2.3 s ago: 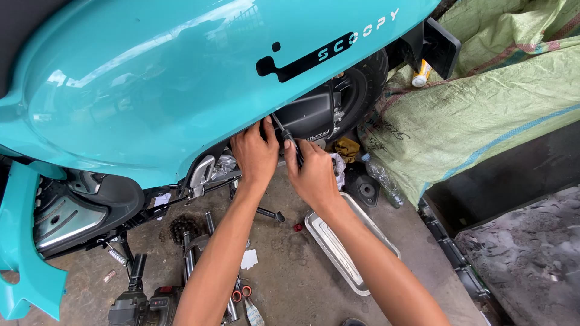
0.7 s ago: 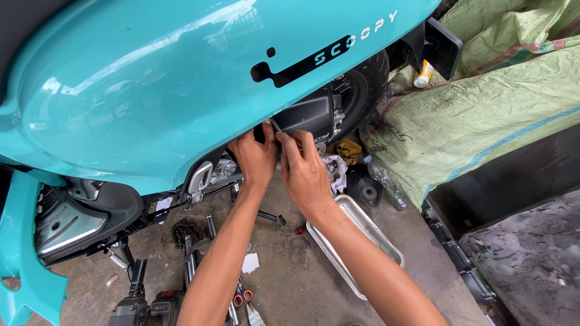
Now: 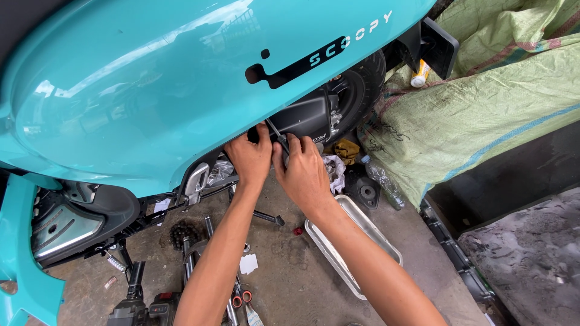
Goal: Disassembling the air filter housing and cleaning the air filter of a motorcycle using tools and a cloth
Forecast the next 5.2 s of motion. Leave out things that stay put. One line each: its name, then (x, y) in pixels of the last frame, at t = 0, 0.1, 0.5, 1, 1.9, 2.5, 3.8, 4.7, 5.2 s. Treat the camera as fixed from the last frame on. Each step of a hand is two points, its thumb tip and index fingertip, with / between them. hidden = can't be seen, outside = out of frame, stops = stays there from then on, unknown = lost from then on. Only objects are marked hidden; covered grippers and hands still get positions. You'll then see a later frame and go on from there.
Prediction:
black-handled screwdriver: (282, 140) (281, 142) (287, 146) (346, 200) (379, 208) (348, 155) (342, 151) stops
small dark screw: hidden hidden (268, 121) (327, 169) (367, 231) stops
left hand: (261, 125)/(259, 127) (261, 124)/(260, 127) (268, 128)/(266, 128) (330, 167)/(322, 167) (327, 226)/(327, 223) (332, 143)/(332, 135) (336, 135)/(334, 135) (343, 135)/(339, 139) (340, 135)/(338, 142)
right hand: (277, 148)/(288, 137) (280, 147)/(289, 134) (292, 154)/(287, 140) (338, 201)/(345, 187) (375, 208)/(374, 201) (349, 152)/(344, 145) (341, 155)/(344, 143) (346, 145)/(342, 158) (341, 151)/(351, 157)

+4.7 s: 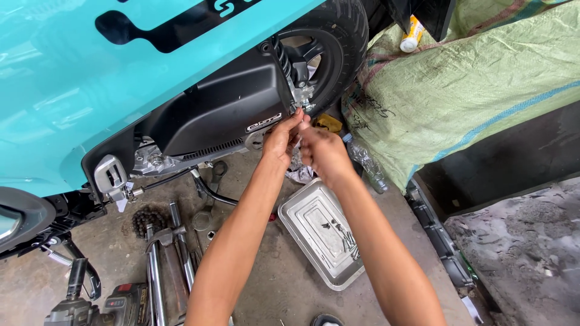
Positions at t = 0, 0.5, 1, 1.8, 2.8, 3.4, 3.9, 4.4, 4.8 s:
black-handled screwdriver: (305, 132) (308, 127) (315, 139) (308, 136) (308, 127) (308, 127) (309, 127) (314, 134) (312, 133)
right hand: (304, 122)/(302, 137) (302, 129)/(316, 135) (322, 125)/(310, 145) (312, 127)/(299, 136) (302, 128)/(312, 126) (303, 131)/(313, 124) (305, 132)/(317, 122) (304, 130)/(305, 136) (322, 120)/(306, 133)

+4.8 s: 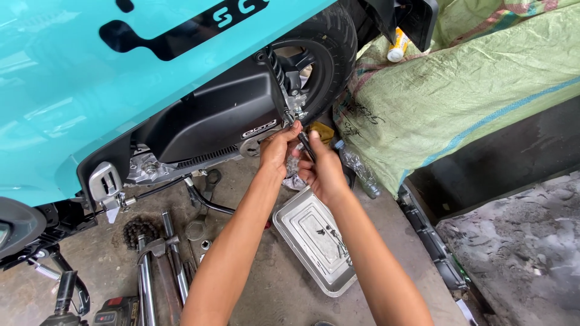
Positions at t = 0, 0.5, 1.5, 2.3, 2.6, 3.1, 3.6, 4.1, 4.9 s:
black-handled screwdriver: (305, 143) (303, 145) (305, 142) (304, 142) (304, 142) (304, 145) (306, 145) (308, 148) (320, 183)
small dark screw: hidden hidden hidden hidden hidden hidden hidden (291, 117) (302, 159)
left hand: (299, 121)/(298, 127) (297, 120)/(295, 125) (296, 118)/(295, 126) (296, 119)/(296, 121) (296, 120)/(295, 122) (296, 120)/(298, 120) (295, 117)/(301, 119) (293, 119)/(298, 116) (299, 157)/(307, 155)
right hand: (315, 130)/(300, 143) (295, 149)/(299, 125) (293, 144)/(302, 130) (299, 141)/(301, 133) (292, 142)/(302, 124) (298, 146)/(297, 136) (293, 143)/(303, 130) (296, 142)/(304, 134) (312, 180)/(314, 174)

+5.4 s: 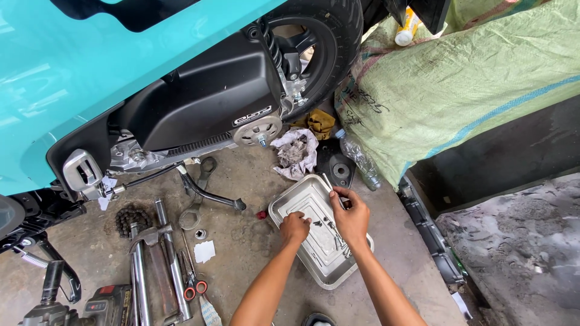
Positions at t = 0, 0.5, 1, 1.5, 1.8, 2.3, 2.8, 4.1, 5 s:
black-handled screwdriver: (337, 195) (281, 194) (147, 173) (141, 157) (140, 153) (141, 157) (139, 161) (140, 149) (138, 147)
small dark screw: (306, 220) (299, 223) (288, 228) (266, 237) stops
left hand: (310, 221)/(304, 217) (255, 187)/(257, 190) (143, 156)/(160, 148) (132, 137)/(145, 138) (129, 134)/(138, 134) (130, 136)/(140, 133) (134, 145)/(143, 147) (130, 146)/(146, 140) (135, 152)/(150, 146)
right hand: (332, 195)/(333, 190) (279, 197)/(278, 185) (143, 181)/(147, 167) (141, 161)/(149, 153) (133, 161)/(138, 154) (134, 159)/(135, 155) (129, 164)/(123, 154) (131, 161)/(157, 167) (154, 153)/(163, 159)

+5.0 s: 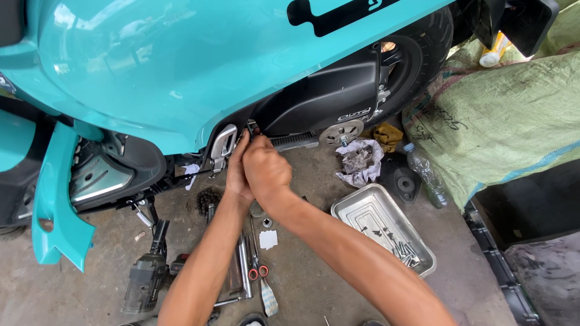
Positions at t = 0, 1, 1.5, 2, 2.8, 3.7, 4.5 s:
black-handled screwdriver: (254, 136) (259, 145) (256, 138) (272, 153) (278, 151) (261, 146) (258, 150)
left hand: (242, 141)/(251, 138) (247, 139)/(254, 133) (248, 141)/(256, 130) (266, 147)/(272, 133) (261, 136)/(269, 133) (255, 135)/(262, 128) (255, 138)/(268, 141)
right hand: (265, 143)/(270, 149) (249, 145)/(256, 139) (242, 146)/(255, 137) (252, 159)/(264, 149) (273, 145)/(267, 147) (261, 139)/(252, 148) (260, 141)/(249, 144)

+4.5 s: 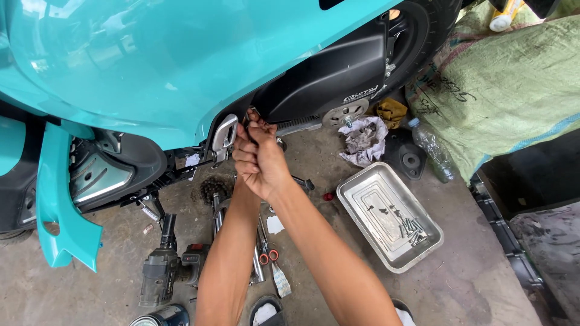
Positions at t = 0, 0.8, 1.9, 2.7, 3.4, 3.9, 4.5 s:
black-handled screwdriver: (249, 134) (259, 131) (265, 122) (260, 125) (257, 123) (251, 122) (255, 129)
left hand: (246, 122)/(260, 124) (248, 116)/(258, 111) (253, 116)/(260, 109) (265, 129)/(268, 117) (248, 116)/(253, 110) (236, 114)/(244, 108) (236, 117)/(245, 113)
right hand: (251, 124)/(239, 129) (264, 121)/(261, 131) (279, 134)/(284, 126) (262, 139)/(258, 109) (259, 135)/(266, 116) (267, 132)/(267, 128) (251, 135)/(257, 130)

